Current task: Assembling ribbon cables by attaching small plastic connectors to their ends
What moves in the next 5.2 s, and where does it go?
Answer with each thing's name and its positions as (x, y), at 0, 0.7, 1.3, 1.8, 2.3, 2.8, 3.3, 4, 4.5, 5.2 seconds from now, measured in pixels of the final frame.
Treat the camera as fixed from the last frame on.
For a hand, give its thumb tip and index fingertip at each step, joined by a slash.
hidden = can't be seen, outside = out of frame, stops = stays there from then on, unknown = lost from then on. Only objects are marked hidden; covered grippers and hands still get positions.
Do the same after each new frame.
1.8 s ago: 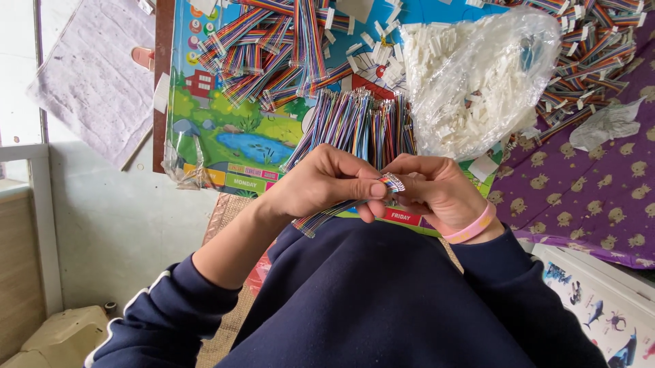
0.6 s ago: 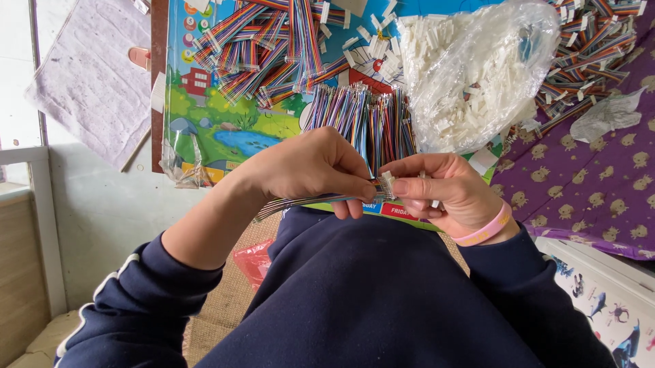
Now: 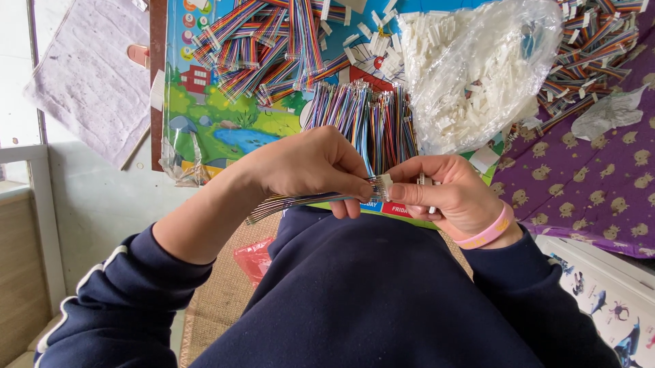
rainbow ribbon cable: (312, 199) (322, 198) (352, 175) (358, 153) (323, 93) (292, 38) stops
rainbow ribbon cable: hidden hidden hidden hidden hidden hidden (377, 125) (361, 130) (356, 180) (344, 187)
small white plastic connector: (386, 187) (383, 180) (385, 169) (393, 147) hidden hidden hidden hidden hidden hidden
handful of white plastic connectors: (430, 202) (424, 183) (425, 176) (424, 185) (418, 168) (417, 185) (414, 210) (421, 196) (428, 184) (427, 176)
left hand: (367, 197)/(370, 202) (374, 190)/(372, 201) (373, 179)/(365, 199) (376, 158)/(363, 175) (350, 66)/(340, 70) (361, 154)/(346, 166) (378, 150)/(360, 167) (359, 62)/(379, 63) (396, 152)/(397, 163) (386, 168)/(385, 178)
right hand: (391, 193)/(385, 181) (378, 185)/(381, 175) (382, 173)/(382, 168) (390, 154)/(391, 147) (394, 132)/(391, 123) (388, 147)/(382, 160) (383, 179)/(378, 189) (372, 201)/(391, 220) (403, 126)/(397, 139) (409, 158)/(392, 134)

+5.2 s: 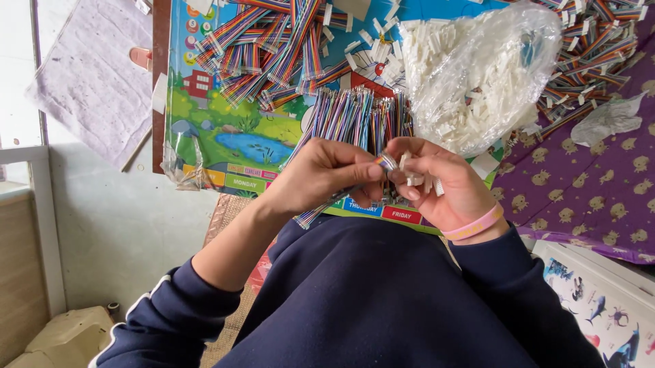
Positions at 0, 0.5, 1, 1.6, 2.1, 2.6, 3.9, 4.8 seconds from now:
rainbow ribbon cable: (343, 193) (341, 205) (339, 210) (314, 208) (312, 202) (318, 202) (324, 204) (344, 194)
small white plastic connector: (405, 160) (397, 178) (395, 197) (385, 193) (386, 189) (385, 192) (379, 189) (378, 182)
handful of white plastic connectors: (426, 183) (419, 204) (415, 211) (418, 211) (419, 210) (422, 214) (421, 215) (412, 195)
left hand: (385, 175)/(384, 184) (384, 194)/(386, 198) (378, 213)/(378, 217) (366, 208)/(366, 213) (367, 203)/(368, 208) (367, 202)/(370, 208) (370, 201)/(362, 211) (366, 191)/(362, 208)
right hand: (407, 165)/(391, 141) (399, 173)/(386, 168) (394, 196)/(382, 186) (391, 192)/(381, 178) (392, 197)/(384, 180) (389, 197)/(383, 186) (384, 190)/(380, 186) (376, 187)/(375, 178)

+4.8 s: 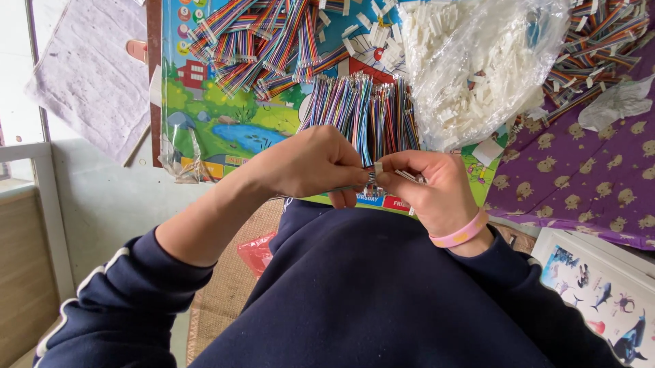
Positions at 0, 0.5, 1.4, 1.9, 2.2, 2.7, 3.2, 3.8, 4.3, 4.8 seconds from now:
rainbow ribbon cable: (343, 184) (352, 158) (314, 36) stops
rainbow ribbon cable: hidden hidden hidden (378, 113) (372, 108) (371, 110) (389, 106) (345, 160) (352, 183) (345, 179)
small white plastic connector: (379, 171) (386, 153) hidden hidden hidden hidden hidden hidden hidden hidden
handful of white plastic connectors: (413, 184) (417, 194) (424, 178) (414, 199) (416, 207) (418, 206) (420, 206) hidden hidden hidden
left hand: (366, 181)/(362, 198) (367, 164)/(357, 177) (353, 154)/(344, 161) (386, 164)/(379, 157) (380, 147)/(392, 165) (370, 112)/(385, 118) (403, 154)/(392, 168) (387, 99)/(390, 118) (402, 146)/(401, 162) (393, 143)/(393, 160)
right hand: (376, 176)/(376, 167) (385, 159)/(384, 153) (402, 144)/(393, 145) (380, 170)/(383, 182) (378, 185)/(389, 197) (395, 186)/(397, 200) (387, 177)/(394, 189) (404, 161)/(380, 153) (406, 121)/(394, 126) (403, 135)/(394, 128)

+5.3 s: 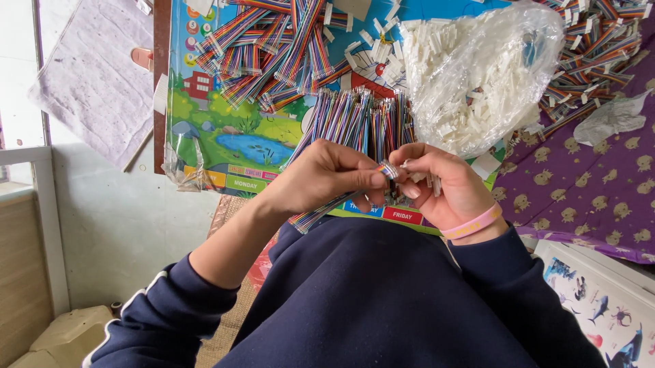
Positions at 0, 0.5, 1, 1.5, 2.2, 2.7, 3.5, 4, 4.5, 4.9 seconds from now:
rainbow ribbon cable: (340, 199) (337, 210) (336, 213) (325, 207) (321, 202) stops
small white plastic connector: (405, 167) (397, 185) (400, 189) (395, 189) (392, 194) (391, 193) stops
handful of white plastic connectors: (428, 181) (415, 183) (431, 207) (437, 206) (440, 210) (439, 211) (436, 213) (435, 213) (429, 203) (425, 196)
left hand: (386, 185)/(385, 193) (384, 198)/(385, 200) (388, 201)/(389, 204) (379, 210)/(380, 211) (375, 207)/(375, 210) (376, 206)/(377, 208) (372, 211)/(372, 214) (372, 210)/(372, 213) (371, 209)/(373, 213) (371, 205)/(373, 209)
right hand: (408, 164)/(397, 154) (391, 192)/(389, 179) (398, 176)/(388, 173) (404, 193)/(392, 183) (402, 199)/(391, 187) (401, 195)/(391, 186) (396, 199)/(385, 190) stops

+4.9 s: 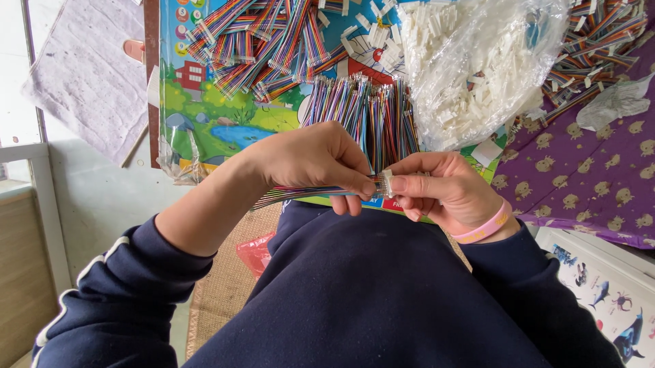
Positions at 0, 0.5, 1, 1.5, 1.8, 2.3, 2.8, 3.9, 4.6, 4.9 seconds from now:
rainbow ribbon cable: (315, 191) (316, 196) (316, 201) (352, 172) (356, 159) (296, 42) (287, 44) stops
rainbow ribbon cable: hidden hidden hidden hidden hidden hidden hidden (405, 122) (392, 103) (367, 118)
small white plastic connector: (387, 184) (386, 180) (383, 174) (389, 163) (385, 154) (330, 18) outside stops
handful of white plastic connectors: (426, 184) (421, 175) (421, 176) (421, 169) (416, 164) (435, 164) hidden hidden hidden hidden
left hand: (371, 194)/(374, 198) (372, 192)/(371, 199) (377, 186)/(376, 205) (381, 171)/(374, 192) (373, 166)/(363, 182) (326, 63)/(327, 24) (374, 174)/(367, 189) (407, 186)/(431, 186) (407, 165)/(406, 190) (377, 102)/(394, 112)
right hand: (395, 185)/(385, 177) (390, 180)/(386, 175) (386, 179)/(383, 174) (390, 169)/(390, 162) (385, 162)/(385, 154) (424, 123)/(406, 137) (362, 185)/(368, 199) (410, 193)/(409, 215) (382, 183)/(399, 200) (378, 190)/(401, 209)

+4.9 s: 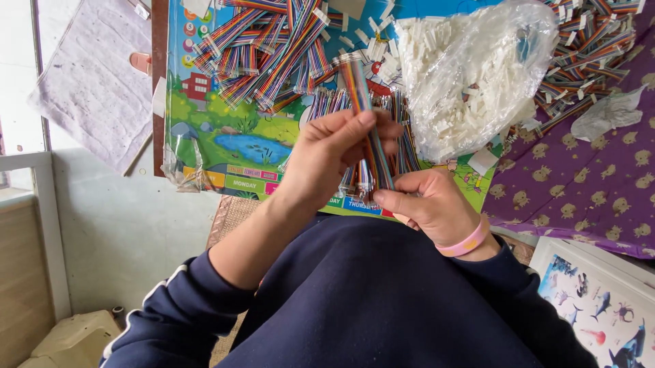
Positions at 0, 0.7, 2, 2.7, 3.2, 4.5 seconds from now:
rainbow ribbon cable: (365, 128) (355, 194) (357, 182) (336, 187) (333, 204) (322, 195)
small white plastic connector: hidden hidden hidden (407, 160) (395, 169) (388, 185)
handful of white plastic connectors: hidden hidden hidden (420, 180) (418, 189) (428, 205)
left hand: (374, 113)/(390, 122) (401, 162)/(397, 171) (393, 163)/(391, 169) (379, 163)/(377, 170) (379, 194)/(381, 192) (372, 201)/(372, 198)
right hand: (376, 197)/(398, 215) (404, 137)/(398, 145) (403, 133)/(399, 162) (409, 167)/(391, 141) (390, 178)/(383, 154) (395, 192)/(385, 174)

